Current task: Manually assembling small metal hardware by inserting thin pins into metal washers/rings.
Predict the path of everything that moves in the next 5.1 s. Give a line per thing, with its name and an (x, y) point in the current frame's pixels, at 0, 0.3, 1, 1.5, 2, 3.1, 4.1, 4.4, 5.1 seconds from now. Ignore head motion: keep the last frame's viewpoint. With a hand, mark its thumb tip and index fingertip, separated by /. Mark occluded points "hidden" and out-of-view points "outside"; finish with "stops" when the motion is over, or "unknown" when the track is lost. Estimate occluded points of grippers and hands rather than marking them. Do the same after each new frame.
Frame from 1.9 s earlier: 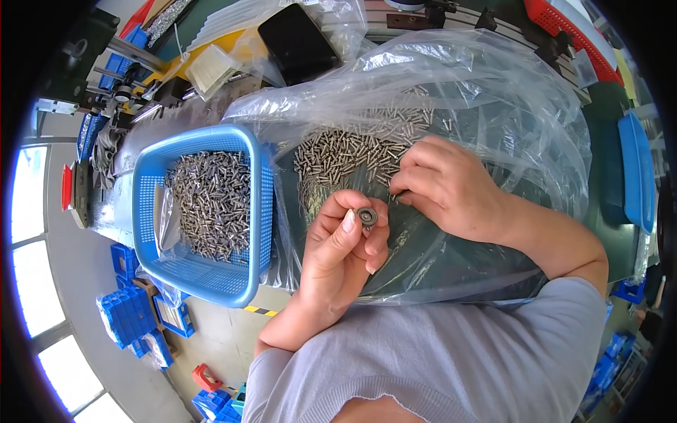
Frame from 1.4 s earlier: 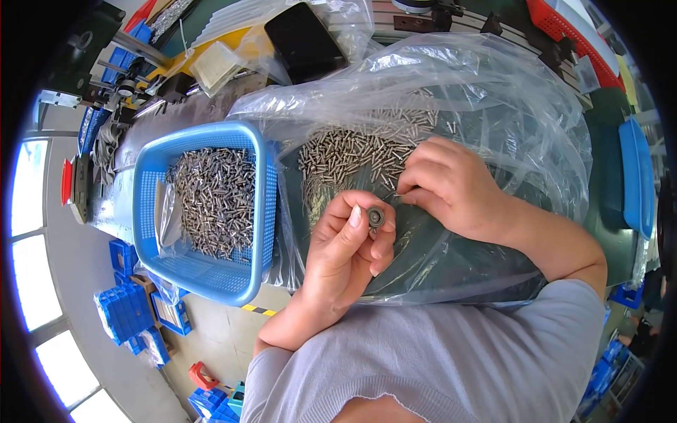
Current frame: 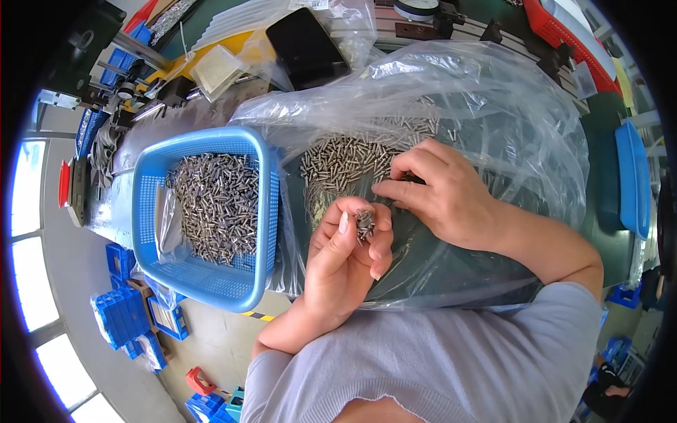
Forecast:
small round metal ring: (365, 220) (370, 219) (395, 233) (396, 235) (390, 235) (394, 234) (344, 220) (367, 219) (392, 237)
thin metal pin: hidden (393, 204) (401, 226) (397, 227) (392, 228) (397, 232) hidden hidden hidden
thin metal pin: hidden hidden hidden hidden hidden hidden hidden (390, 204) (396, 232)
left hand: (341, 216)/(364, 206) (349, 219)/(367, 208) (385, 234)/(389, 222) (382, 233)/(391, 221) (371, 223)/(391, 217) (376, 218)/(393, 214) (323, 224)/(342, 203) (357, 224)/(365, 209) (377, 233)/(393, 221)
right hand: (408, 201)/(389, 187) (408, 201)/(405, 192) (410, 217)/(417, 214) (404, 234)/(413, 222) (403, 239)/(406, 217) (406, 239)/(414, 224) (404, 204)/(391, 197) (401, 202)/(404, 191) (405, 228)/(412, 223)

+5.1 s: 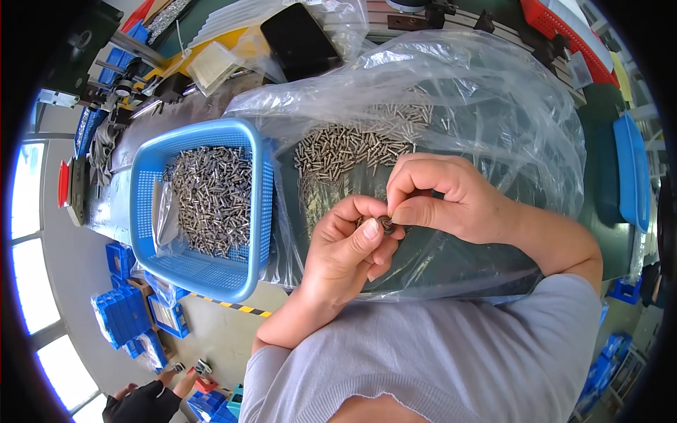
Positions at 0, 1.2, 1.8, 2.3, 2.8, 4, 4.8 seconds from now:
small round metal ring: (385, 224) (381, 212) (384, 214) (384, 217) hidden (384, 209) (388, 219)
thin metal pin: hidden (400, 170) (395, 187) (387, 215) hidden (392, 205) hidden
left hand: (370, 220)/(387, 209) (362, 205)/(386, 199) (367, 207)/(389, 199) (367, 208)/(387, 200) (374, 220)/(389, 214) (369, 208)/(383, 198) (376, 219)/(390, 207)
right hand: (398, 215)/(405, 210) (412, 173)/(411, 161) (406, 190)/(411, 178) (400, 217)/(401, 210) (394, 225)/(396, 209) (403, 200)/(408, 194) (396, 216)/(402, 203)

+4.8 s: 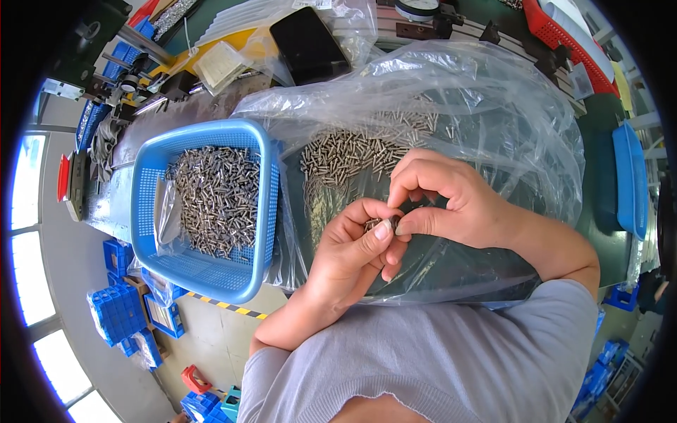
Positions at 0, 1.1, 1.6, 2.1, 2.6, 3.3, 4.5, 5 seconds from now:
small round metal ring: (394, 224) (387, 216) (387, 218) (387, 218) (390, 224) (381, 212) (389, 218) (390, 228)
thin metal pin: hidden hidden hidden (397, 208) (390, 220) hidden hidden hidden
left hand: (383, 224)/(396, 213) (371, 214)/(391, 204) (370, 214)/(386, 203) (371, 213)/(387, 204) (374, 213)/(391, 209) (362, 205)/(385, 198) (372, 210)/(391, 201) (377, 214)/(392, 212)
right hand: (402, 222)/(408, 209) (410, 192)/(408, 180) (415, 196)/(422, 190) (407, 202)/(407, 199) (400, 218)/(399, 212) (413, 181)/(415, 173) (404, 209)/(408, 204) (402, 226)/(401, 213)

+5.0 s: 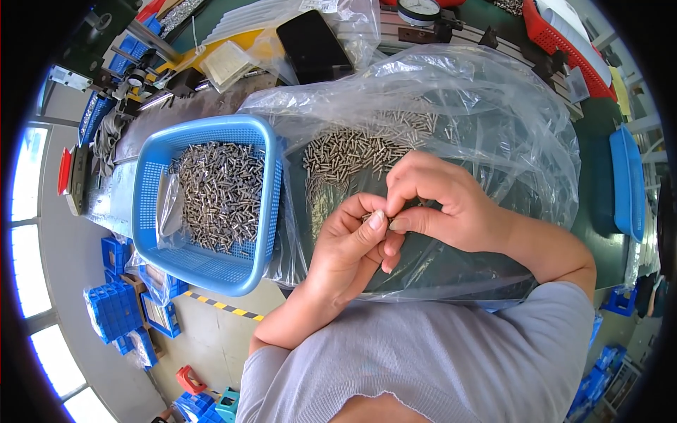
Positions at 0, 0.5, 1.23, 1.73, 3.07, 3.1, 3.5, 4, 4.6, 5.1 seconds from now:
small round metal ring: (388, 223) (383, 213) (387, 215) (388, 216) (387, 219) (387, 219) (387, 218) (380, 212) (380, 211) (384, 215)
left hand: (376, 209)/(390, 208) (368, 207)/(385, 206) (371, 209)/(386, 206) (371, 211)/(385, 202) (370, 209)/(385, 208) (370, 209)/(385, 208) (371, 209)/(383, 206) (362, 204)/(379, 203) (363, 204)/(378, 203) (368, 207)/(384, 206)
right hand: (400, 222)/(399, 208) (403, 220)/(404, 204) (410, 189)/(413, 182) (404, 209)/(400, 207) (403, 206)/(409, 198) (402, 205)/(410, 196) (401, 211)/(410, 203) (400, 208)/(383, 190) (405, 208)/(408, 198) (412, 178)/(413, 167)

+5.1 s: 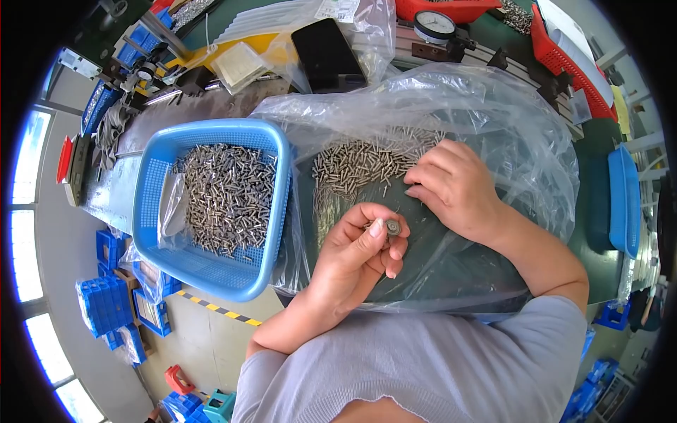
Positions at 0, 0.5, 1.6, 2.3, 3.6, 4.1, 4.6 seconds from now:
left hand: (377, 219)/(391, 219) (375, 221)/(390, 216) (381, 221)/(395, 221) (371, 216)/(392, 215) (378, 221)/(393, 217) (382, 227)/(395, 226) (362, 211)/(385, 212)
right hand: (417, 192)/(419, 181) (417, 195)/(422, 184) (402, 235)/(399, 221) (423, 187)/(430, 180) (405, 227)/(404, 223) (400, 241)/(401, 226) (407, 207)/(398, 194)

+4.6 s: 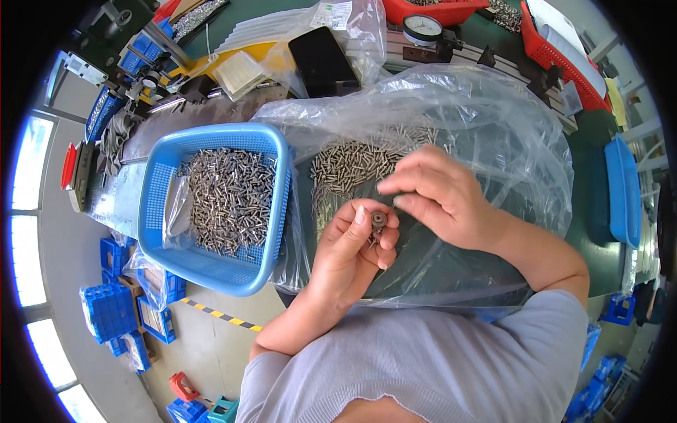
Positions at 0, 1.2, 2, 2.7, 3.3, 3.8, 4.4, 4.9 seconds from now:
thin metal pin: hidden hidden hidden hidden hidden (393, 209) (391, 215) (389, 223)
left hand: (358, 207)/(381, 207) (353, 210)/(377, 211) (369, 215)/(389, 214) (369, 212)/(388, 207) (368, 213)/(384, 209) (365, 211)/(385, 208) (369, 212)/(385, 210) (372, 215)/(384, 213)
right hand: (403, 202)/(392, 189) (405, 201)/(402, 195) (397, 225)/(390, 216) (406, 184)/(400, 172) (407, 189)/(407, 179) (401, 209)/(402, 201) (403, 215)/(403, 203) (402, 225)/(406, 217)

